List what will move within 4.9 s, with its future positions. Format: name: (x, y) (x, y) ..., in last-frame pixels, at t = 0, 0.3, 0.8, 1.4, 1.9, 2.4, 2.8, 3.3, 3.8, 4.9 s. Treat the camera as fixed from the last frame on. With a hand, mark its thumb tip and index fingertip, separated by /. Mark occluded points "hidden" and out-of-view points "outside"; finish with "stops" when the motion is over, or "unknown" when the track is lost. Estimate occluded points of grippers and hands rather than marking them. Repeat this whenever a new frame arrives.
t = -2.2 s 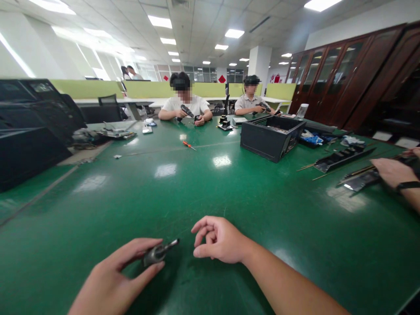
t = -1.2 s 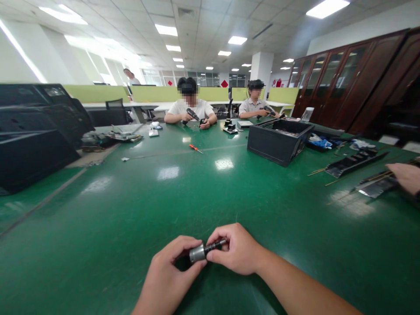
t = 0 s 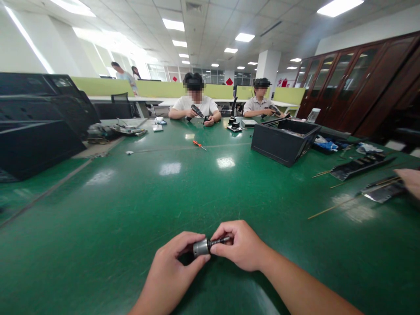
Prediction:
small silver motor with black shaft: (202, 248) (202, 248) (201, 249) (200, 249) (199, 249) (198, 249) (197, 248) (196, 248) (196, 247) (193, 245)
small metal coil spring: (217, 242) (217, 242) (217, 242) (218, 241) (218, 240) (219, 239) (219, 238) (220, 237) (221, 236) (222, 232)
left hand: (205, 254)/(206, 242) (205, 254)/(206, 243) (204, 253)/(204, 243) (204, 252)/(203, 242) (203, 253)/(202, 242) (202, 253)/(201, 242) (202, 252)/(201, 242) (201, 252)/(200, 241) (201, 252)/(199, 241) (199, 250)/(196, 238)
right hand: (212, 252)/(212, 248) (212, 252)/(211, 248) (211, 253)/(212, 247) (211, 252)/(213, 246) (211, 250)/(213, 245) (212, 249)/(214, 244) (212, 247)/(215, 242) (214, 246)/(216, 241) (214, 245)/(217, 240) (216, 239)/(219, 236)

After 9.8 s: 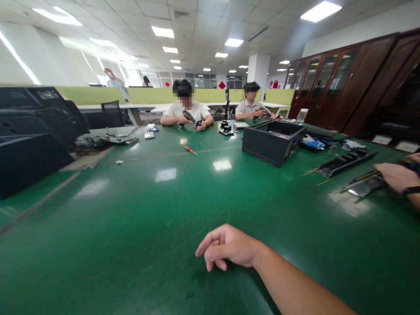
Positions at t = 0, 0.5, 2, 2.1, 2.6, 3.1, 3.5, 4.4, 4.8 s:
small silver motor with black shaft: hidden (164, 264) (192, 260) stops
small metal coil spring: hidden (174, 256) (207, 253) stops
right hand: (202, 260)/(197, 259) (205, 258)/(200, 234) (202, 262)/(199, 258) stops

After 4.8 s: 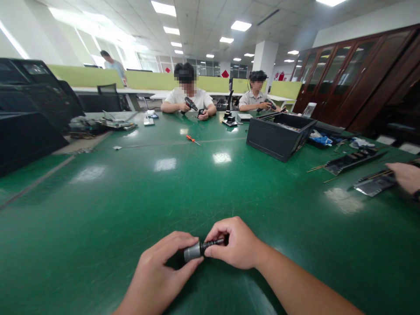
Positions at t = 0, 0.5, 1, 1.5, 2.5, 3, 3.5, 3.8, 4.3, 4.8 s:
small silver motor with black shaft: (194, 252) (193, 251) (192, 251) (191, 250) (188, 248) (187, 247) (185, 246) (185, 244) stops
small metal coil spring: (211, 243) (211, 242) (212, 241) (212, 239) (214, 235) (214, 234) (215, 232) (216, 231) stops
right hand: (205, 254)/(205, 249) (205, 253)/(204, 249) (204, 252)/(205, 247) (205, 249)/(206, 246) (208, 245)/(210, 241) (208, 243)/(211, 239) (210, 241)/(212, 237) stops

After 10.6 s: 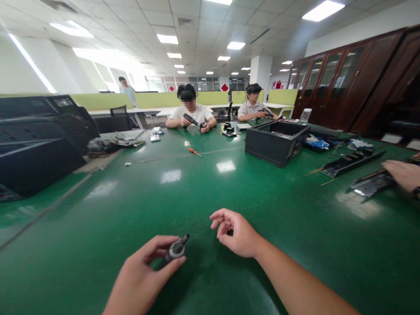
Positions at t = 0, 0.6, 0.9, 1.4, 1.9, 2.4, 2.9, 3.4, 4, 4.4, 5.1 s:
right hand: (218, 242)/(210, 222) (216, 245)/(209, 233) (216, 245)/(210, 237) (213, 229)/(214, 246) (213, 240)/(212, 239) stops

